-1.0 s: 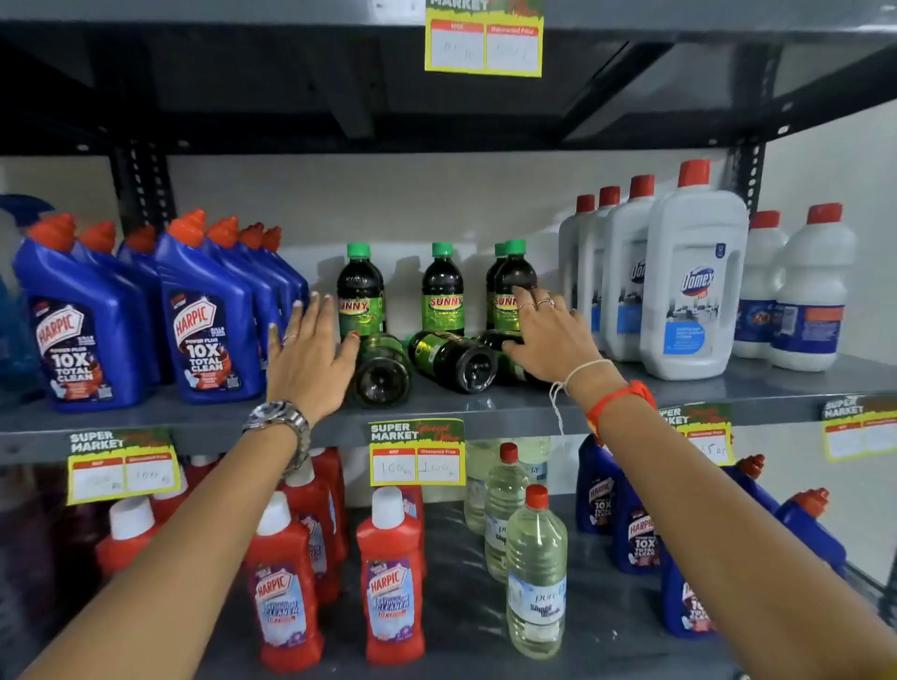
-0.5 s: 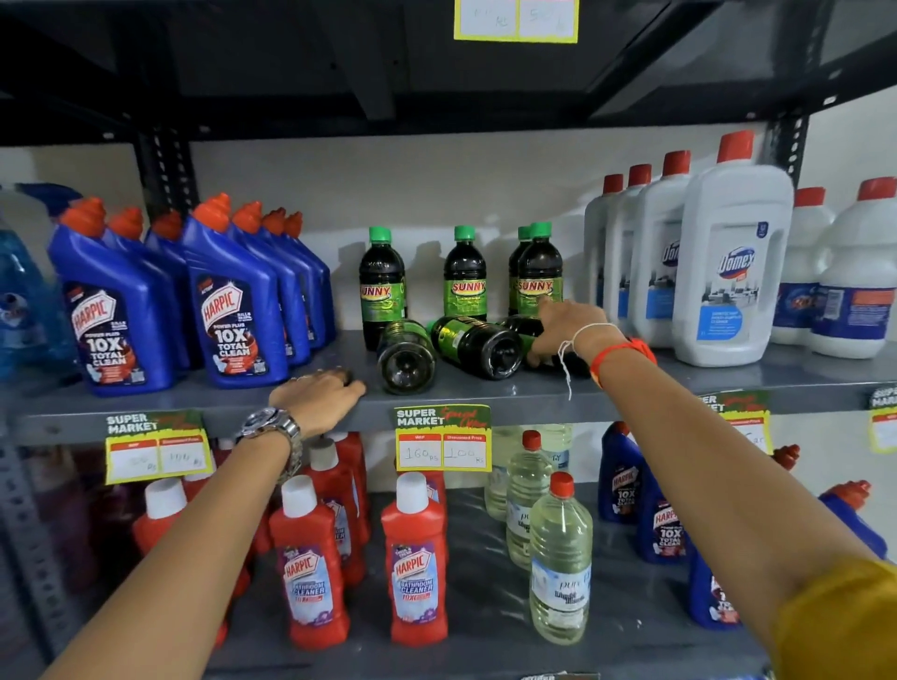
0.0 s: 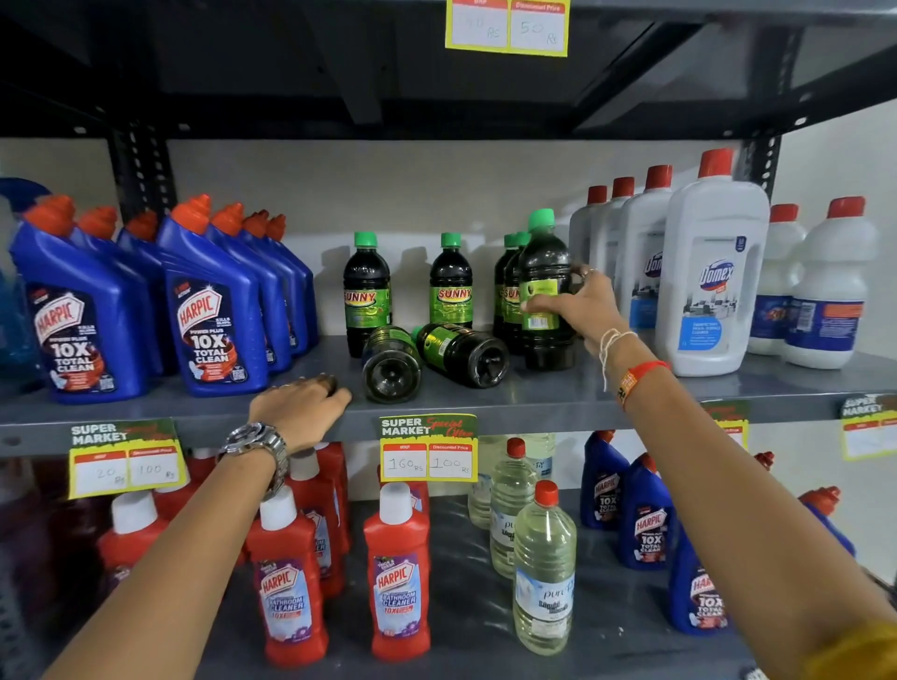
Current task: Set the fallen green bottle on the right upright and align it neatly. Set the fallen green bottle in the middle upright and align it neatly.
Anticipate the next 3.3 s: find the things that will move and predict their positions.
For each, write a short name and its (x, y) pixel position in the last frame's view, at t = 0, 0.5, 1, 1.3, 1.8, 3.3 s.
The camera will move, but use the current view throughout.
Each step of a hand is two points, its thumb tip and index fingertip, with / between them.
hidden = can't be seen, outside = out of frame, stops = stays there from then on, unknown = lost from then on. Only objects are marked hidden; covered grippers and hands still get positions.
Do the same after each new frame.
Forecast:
dark green Sunny bottle with green cap: (461, 353) (461, 353) (461, 353) (461, 353) (461, 353) (457, 311)
right hand: (516, 309)/(556, 272) (498, 326)/(575, 295) (514, 333)/(584, 302) (528, 329)/(582, 308) (521, 341)/(574, 315) (428, 336)/(479, 293)

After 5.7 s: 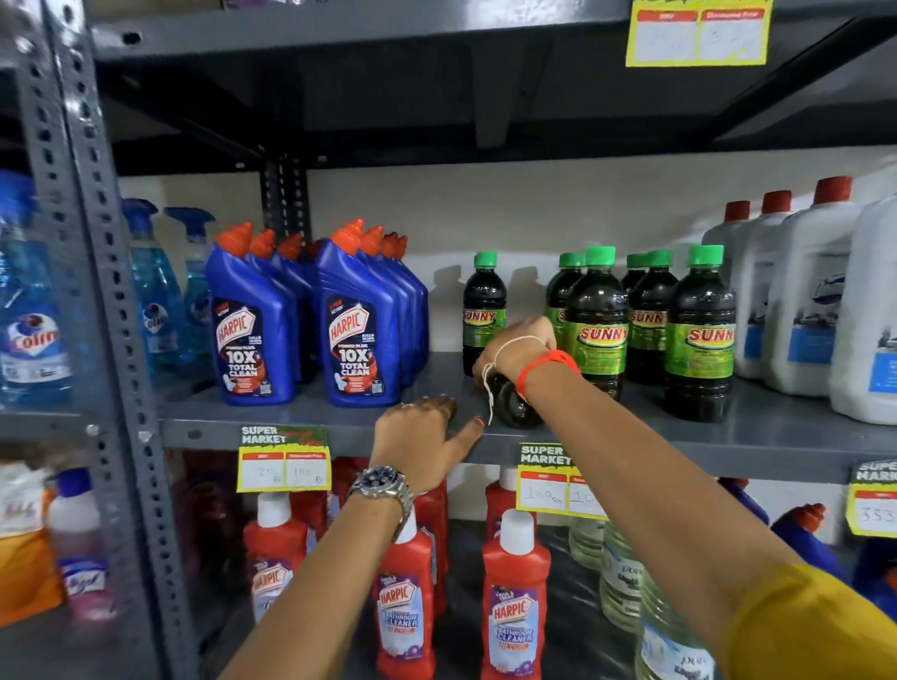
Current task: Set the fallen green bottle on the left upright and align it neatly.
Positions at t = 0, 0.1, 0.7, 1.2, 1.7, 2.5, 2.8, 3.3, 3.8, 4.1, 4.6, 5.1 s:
dark green Sunny bottle with green cap: hidden (522, 394) (489, 335) (487, 334) (485, 334) (487, 331) (488, 331) (486, 331) (486, 332) (491, 331) stops
left hand: (481, 420)/(450, 413) (480, 419)/(451, 410) (485, 420)/(454, 404) (486, 420)/(456, 401) (485, 418)/(454, 404) (484, 415)/(457, 397) (490, 400)/(445, 352) (494, 393)/(475, 365) (496, 394)/(471, 365) (501, 398)/(457, 370) (527, 432)/(461, 403) (515, 439)/(462, 431)

